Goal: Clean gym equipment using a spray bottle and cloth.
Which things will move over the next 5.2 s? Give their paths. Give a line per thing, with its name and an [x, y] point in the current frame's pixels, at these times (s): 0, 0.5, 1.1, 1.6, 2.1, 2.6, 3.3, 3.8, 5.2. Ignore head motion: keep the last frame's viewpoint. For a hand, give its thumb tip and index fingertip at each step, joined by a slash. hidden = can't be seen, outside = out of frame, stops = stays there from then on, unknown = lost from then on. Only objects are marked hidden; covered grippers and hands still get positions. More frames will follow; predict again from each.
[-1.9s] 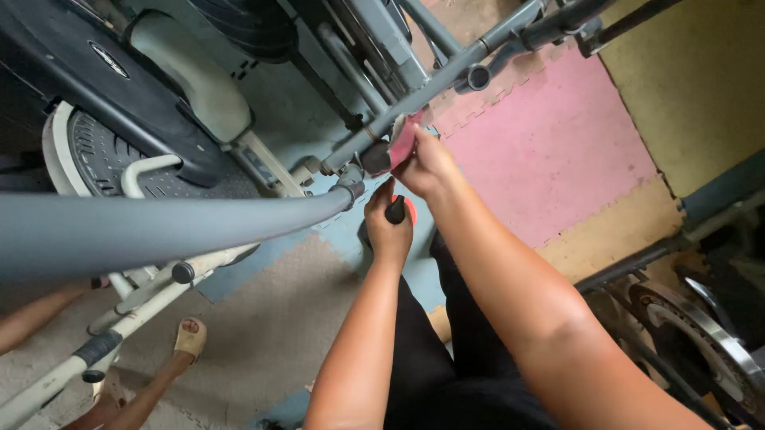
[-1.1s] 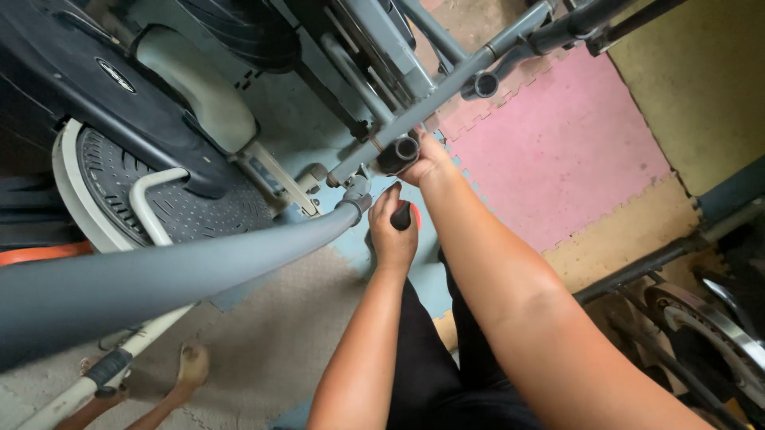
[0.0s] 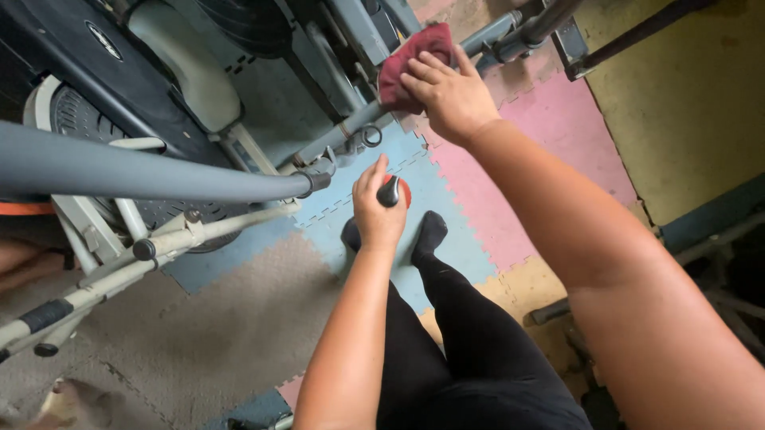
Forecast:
red spray bottle with black nozzle: [396, 192] [402, 176] [398, 167] [397, 142] [400, 151] stops
dark red cloth: [412, 66] [465, 146] [429, 94] [422, 106] [424, 114] [435, 39] [414, 62] [424, 86] [419, 96]
left hand: [398, 185]/[384, 157] [405, 156]/[396, 140] [408, 148]/[398, 127] [402, 145]/[378, 93] [400, 153]/[404, 119] [396, 161]/[400, 133] [391, 154]/[396, 149] stops
right hand: [431, 104]/[402, 78] [470, 149]/[450, 139] [438, 73]/[428, 61] [438, 64]/[415, 62] [439, 72]/[422, 75] [437, 71]/[459, 27] [394, 105]/[383, 71] [423, 131]/[411, 104] [453, 62]/[425, 57]

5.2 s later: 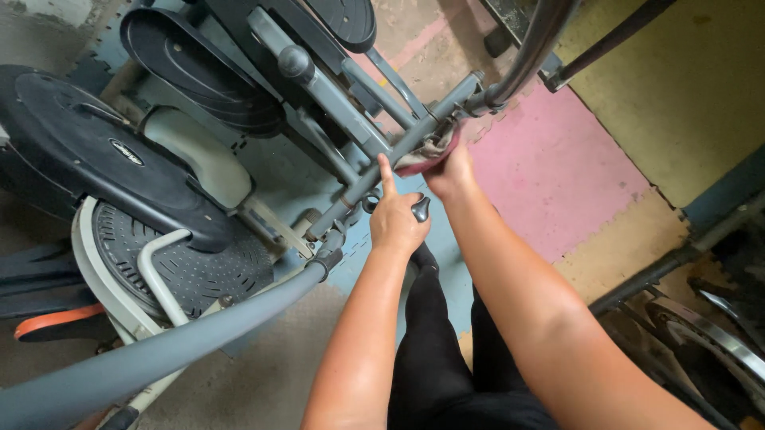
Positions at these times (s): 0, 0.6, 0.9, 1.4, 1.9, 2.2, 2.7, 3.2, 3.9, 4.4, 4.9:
red spray bottle with black nozzle: [421, 210] [430, 204] [440, 206] [471, 180] [478, 169] [479, 167] [474, 167] [479, 172] [480, 176] [504, 176] [505, 180]
dark red cloth: [430, 153] [500, 141] [487, 107] [540, 59] [445, 126] [438, 87] [484, 133] [455, 122] [458, 123] [454, 121] [448, 113]
left hand: [420, 214]/[425, 204] [432, 203]/[434, 197] [442, 192]/[444, 184] [475, 182]/[446, 144] [480, 169]/[449, 147] [477, 165]/[450, 145] [475, 175]/[451, 143] [481, 172]/[463, 147] [481, 171]/[471, 154] [504, 167]/[489, 144] [503, 173]/[495, 153]
right hand: [455, 118]/[428, 119] [502, 143]/[506, 120] [462, 105]/[484, 84] [533, 59]/[535, 49] [453, 135]/[448, 128] [436, 87]/[437, 91] [496, 98]/[478, 98] [462, 87]/[447, 92] [445, 94]/[441, 99] [450, 96]/[434, 105] [459, 83]/[441, 96]

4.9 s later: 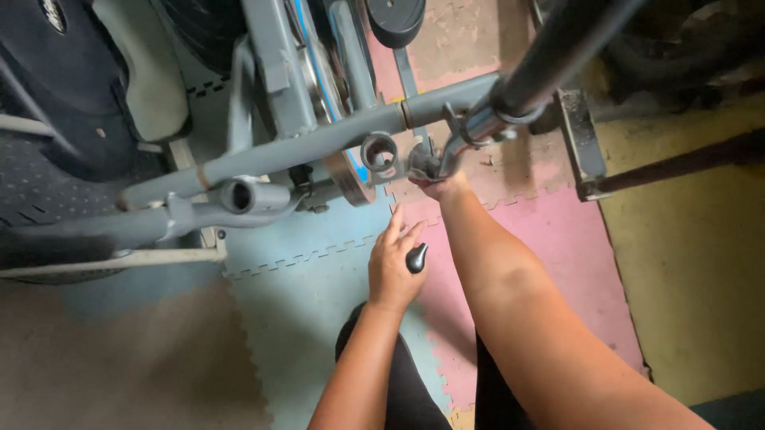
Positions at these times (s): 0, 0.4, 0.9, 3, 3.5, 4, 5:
red spray bottle with black nozzle: [416, 258] [416, 271] [376, 267] hidden hidden outside hidden
dark red cloth: [423, 167] [424, 141] [455, 29] hidden hidden hidden hidden
left hand: [419, 250]/[422, 225] [427, 268]/[425, 239] [384, 220]/[364, 205] unknown
right hand: [449, 146]/[426, 147] [442, 127]/[435, 122] outside unknown

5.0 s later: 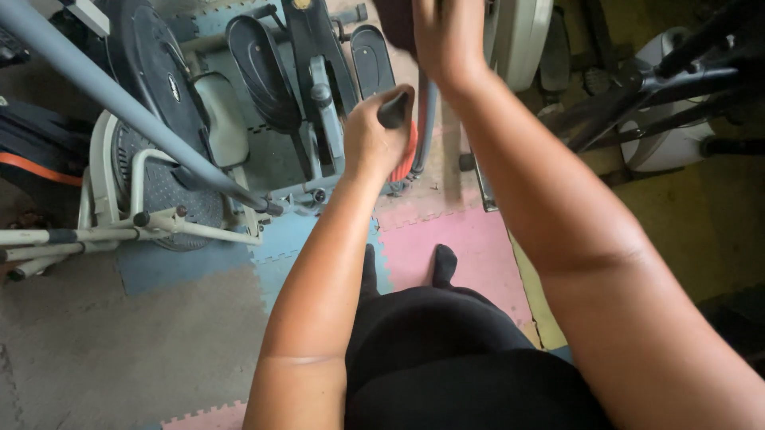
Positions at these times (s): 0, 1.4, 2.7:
red spray bottle with black nozzle: [402, 146] [419, 98] [444, 47]
left hand: [412, 96]/[407, 88] [446, 36]/[439, 3] outside

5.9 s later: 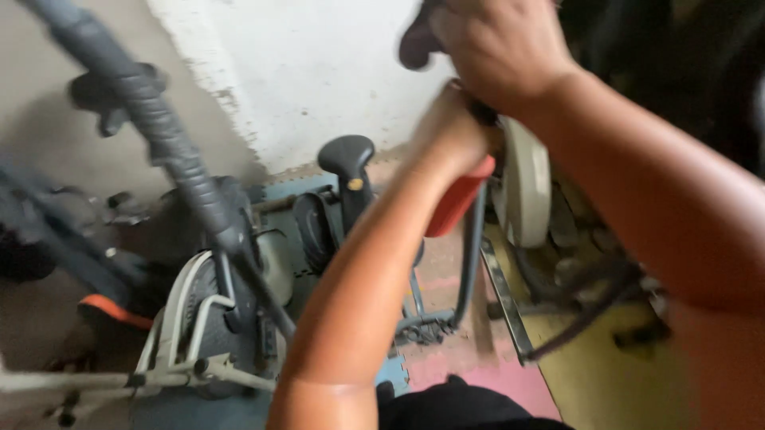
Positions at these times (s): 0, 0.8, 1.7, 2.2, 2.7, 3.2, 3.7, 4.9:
red spray bottle with black nozzle: [458, 193] [433, 202] [421, 201] [426, 201] [432, 199] [442, 205] [450, 199] [401, 294]
dark red cloth: [423, 36] outside outside outside [452, 33] outside outside [460, 209]
left hand: [495, 125]/[509, 112] [461, 135]/[482, 127] [444, 146]/[463, 133] [448, 138]/[466, 130] [455, 132]/[468, 125] [471, 135]/[486, 133] [483, 135]/[501, 122] [413, 258]/[425, 253]
right hand: [453, 35]/[450, 28] [439, 19]/[426, 5] outside outside [418, 50]/[428, 5] outside outside [452, 218]/[474, 213]

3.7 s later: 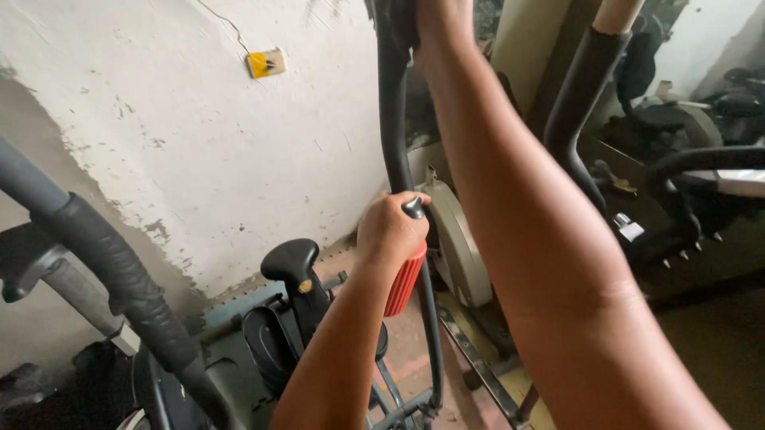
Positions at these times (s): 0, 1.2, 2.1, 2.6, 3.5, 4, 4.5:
red spray bottle with black nozzle: [404, 272] [383, 380] [282, 393] [279, 334] [270, 364] [236, 388] [229, 374]
dark red cloth: [398, 19] [414, 281] [381, 206] [214, 150] [270, 192] [312, 324] [389, 289]
left hand: [415, 213]/[426, 200] [386, 338]/[395, 329] [280, 333]/[254, 291] [301, 266]/[310, 226] [295, 309]/[304, 305] [259, 335]/[272, 319] [249, 316]/[246, 317]
right hand: outside [409, 290]/[426, 281] [408, 199]/[383, 182] [201, 149]/[248, 113] [253, 181]/[270, 177] [296, 333]/[301, 315] [422, 288]/[389, 272]

